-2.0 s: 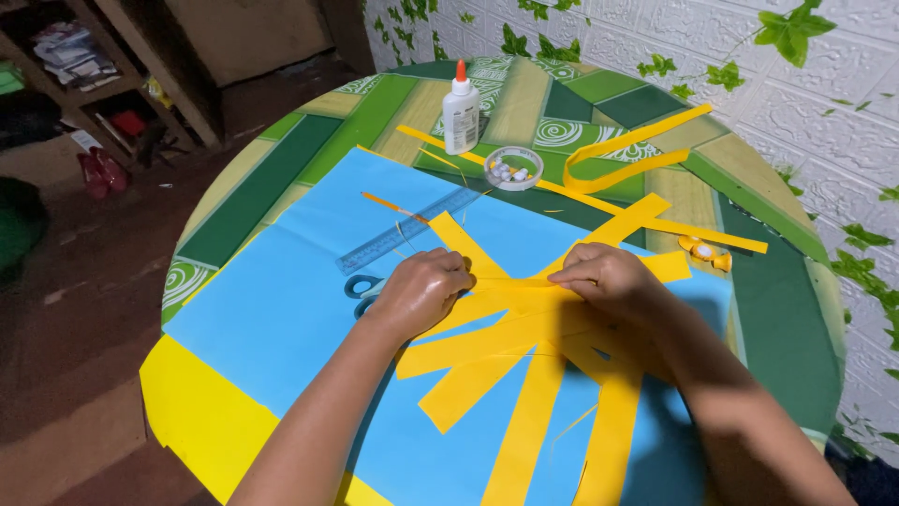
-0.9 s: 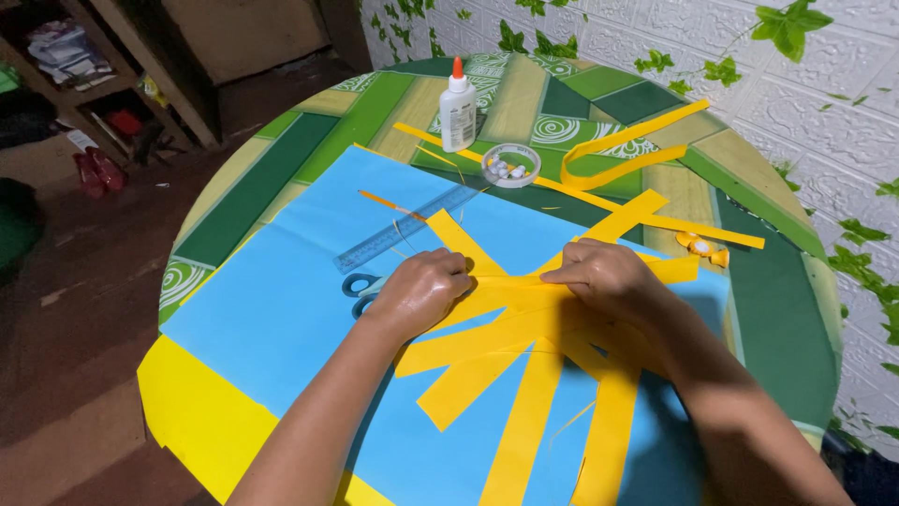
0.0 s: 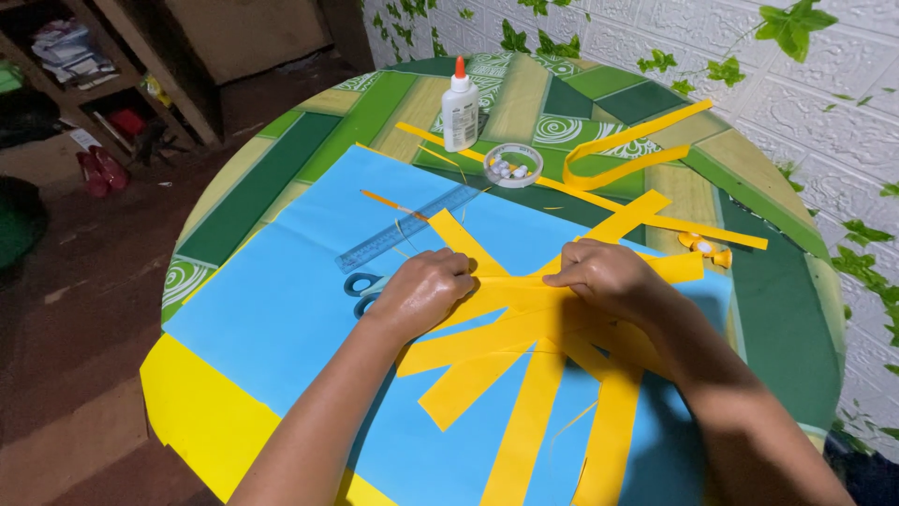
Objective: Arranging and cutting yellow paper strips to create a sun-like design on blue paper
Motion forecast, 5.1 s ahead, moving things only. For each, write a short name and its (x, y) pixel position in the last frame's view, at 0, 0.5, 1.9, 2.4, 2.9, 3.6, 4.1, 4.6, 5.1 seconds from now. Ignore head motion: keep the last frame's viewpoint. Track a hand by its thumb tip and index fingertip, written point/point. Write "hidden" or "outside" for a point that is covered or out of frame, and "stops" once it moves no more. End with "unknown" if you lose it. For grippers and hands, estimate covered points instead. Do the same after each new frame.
yellow paper strip: (545, 288) (548, 287) (571, 265) (568, 266) (552, 277) (570, 260) (559, 253) (561, 257) (582, 239)
left hand: (469, 286)/(471, 286) (463, 284)/(465, 281) (511, 152)/(522, 134) (568, 93)/(576, 99) (576, 114)/(570, 132) (559, 100)/(562, 131) (540, 102)/(536, 122) (533, 94)/(532, 119) (537, 80)/(542, 99)
right hand: (565, 277)/(545, 282) (543, 277)/(544, 282) (594, 156)/(591, 166) (579, 174)/(575, 179) (562, 161)/(546, 169) (563, 146)/(551, 158) (546, 171)/(539, 172) (547, 174)/(547, 178) (555, 164)/(570, 133)

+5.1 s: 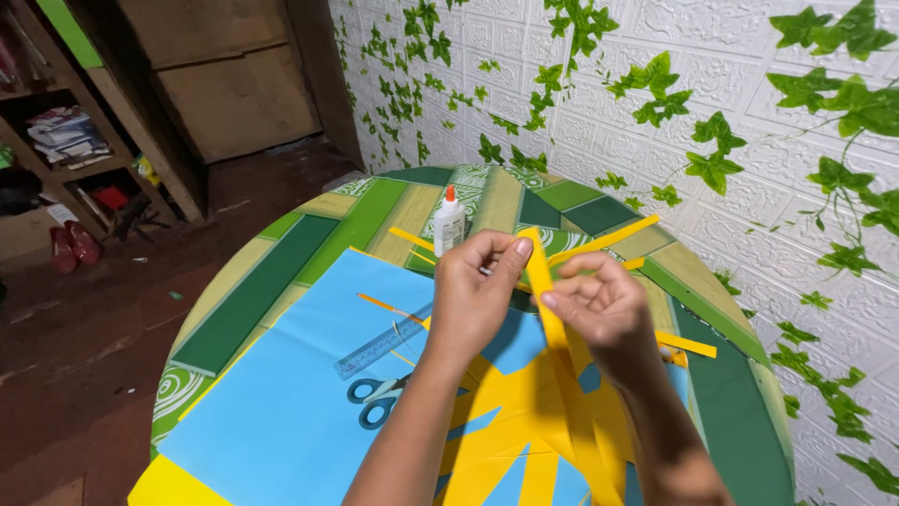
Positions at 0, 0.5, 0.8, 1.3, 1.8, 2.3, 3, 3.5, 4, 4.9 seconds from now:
yellow paper strip: (567, 368) (563, 339) (565, 338) (564, 336) (563, 336) (561, 334) (549, 302) stops
left hand: (525, 241)/(530, 253) (565, 299)/(568, 294) (563, 306)/(565, 304) (557, 311)/(563, 309) (557, 313)/(562, 310) (556, 307)/(564, 310) (547, 264)/(550, 267) (541, 261)/(544, 266) (535, 256)/(539, 264) (526, 248)/(532, 258)
right hand: (541, 299)/(551, 273) (582, 286)/(592, 246) (578, 294)/(589, 249) (573, 296)/(584, 248) (573, 298)/(583, 251) (573, 294)/(583, 249) (547, 304)/(555, 248) (549, 305)/(553, 252) (540, 307)/(553, 241) (541, 314)/(551, 257)

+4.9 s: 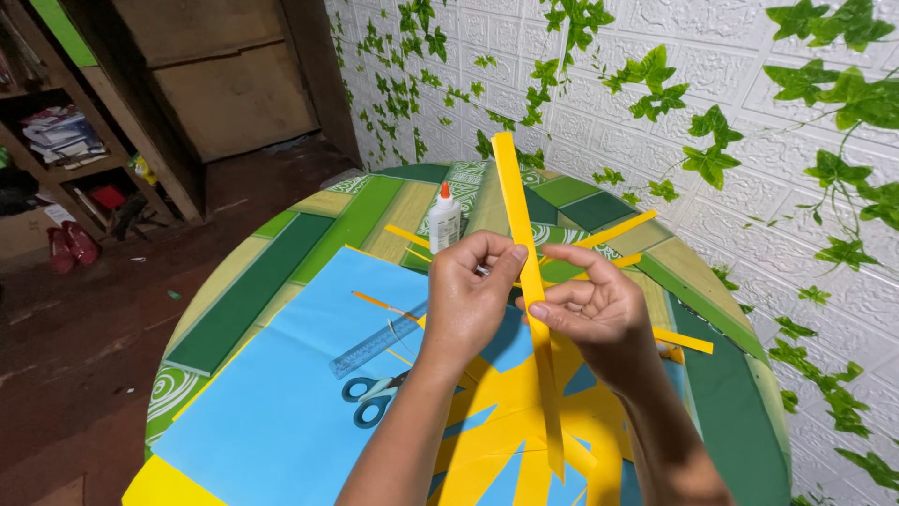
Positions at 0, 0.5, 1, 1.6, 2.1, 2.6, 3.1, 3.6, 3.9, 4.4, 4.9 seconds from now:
yellow paper strip: (535, 299) (565, 274) (574, 268) (570, 269) (570, 271) (571, 270) (573, 269) (564, 265) (540, 259) (528, 256) (527, 258)
left hand: (519, 246)/(525, 256) (543, 276)/(554, 271) (561, 315)/(562, 319) (570, 327)/(564, 336) (566, 327)/(560, 333) (564, 329)/(559, 337) (565, 334)/(556, 343) (560, 303)/(556, 310) (541, 281)/(537, 291) (525, 275)/(522, 288) (529, 275)/(525, 288)
right hand: (535, 312)/(544, 254) (571, 282)/(565, 259) (569, 283)/(572, 247) (573, 284)/(568, 249) (558, 295)/(560, 253) (550, 304)/(559, 250) (555, 315)/(565, 254) (554, 314)/(559, 259) (553, 304)/(567, 236) (540, 305)/(556, 243) (539, 305)/(554, 243)

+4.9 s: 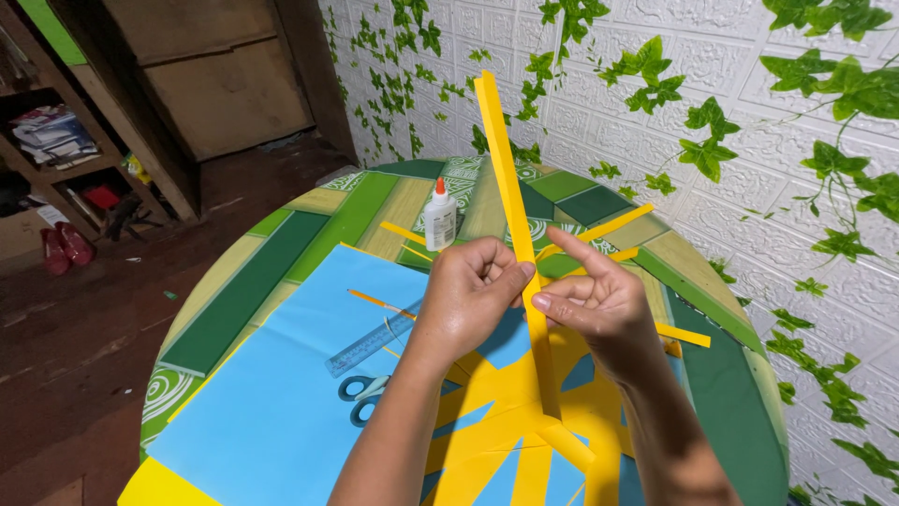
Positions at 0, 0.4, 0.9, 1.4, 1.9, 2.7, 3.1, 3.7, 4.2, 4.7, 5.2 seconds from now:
yellow paper strip: (524, 253) (521, 256) (569, 259) (584, 288) (565, 348) (555, 345) (554, 354) (549, 361) (546, 362) (546, 367) (547, 370)
left hand: (526, 270)/(522, 283) (526, 265)/(521, 276) (526, 279)/(538, 209) (564, 325)/(567, 321) (531, 242)/(523, 251) (512, 240)/(512, 255) (510, 242)/(510, 252) (502, 239)/(500, 250) stops
right hand: (536, 300)/(551, 237) (537, 310)/(538, 298) (583, 288)/(579, 255) (599, 255)/(595, 250) (544, 312)/(554, 288) (538, 327)/(535, 288) (538, 336)/(532, 291) (533, 347)/(522, 275) (528, 347)/(519, 283) (529, 333)/(519, 287) (531, 339)/(519, 283)

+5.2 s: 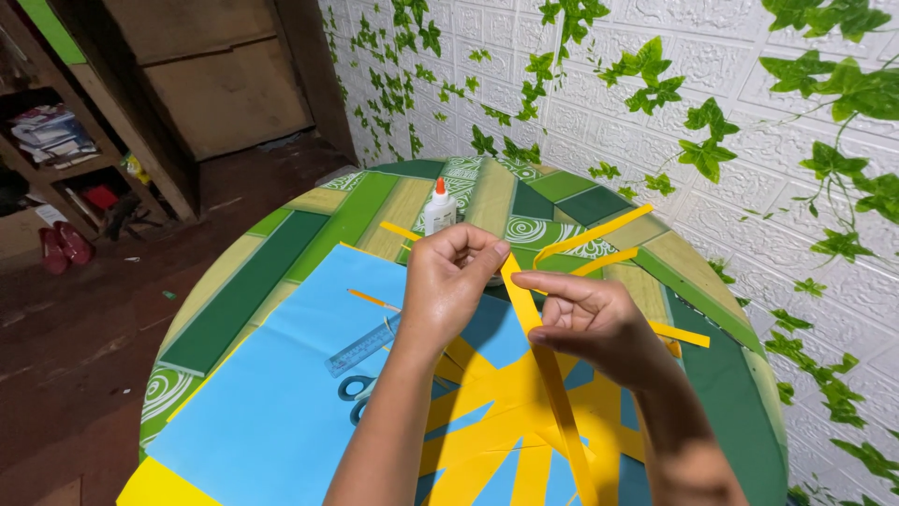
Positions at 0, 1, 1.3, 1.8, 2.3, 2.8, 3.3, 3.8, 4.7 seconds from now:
yellow paper strip: (548, 368) (563, 373) (554, 362) (547, 288) (655, 169) (638, 146) (627, 140) (621, 137) (615, 231)
left hand: (504, 244)/(506, 251) (531, 267)/(515, 237) (542, 279)/(519, 222) (529, 275)/(521, 260) (528, 282)/(555, 268) (549, 302)/(555, 273) (548, 306)/(549, 263) (547, 311)/(548, 263) (463, 325)/(473, 324)
right hand: (531, 337)/(519, 281) (542, 344)/(534, 250) (542, 340)/(544, 259) (562, 276)/(561, 273) (570, 284)/(584, 235) (579, 282)/(591, 248) (568, 302)/(587, 243) (561, 299)/(577, 245) (630, 264)/(661, 202)

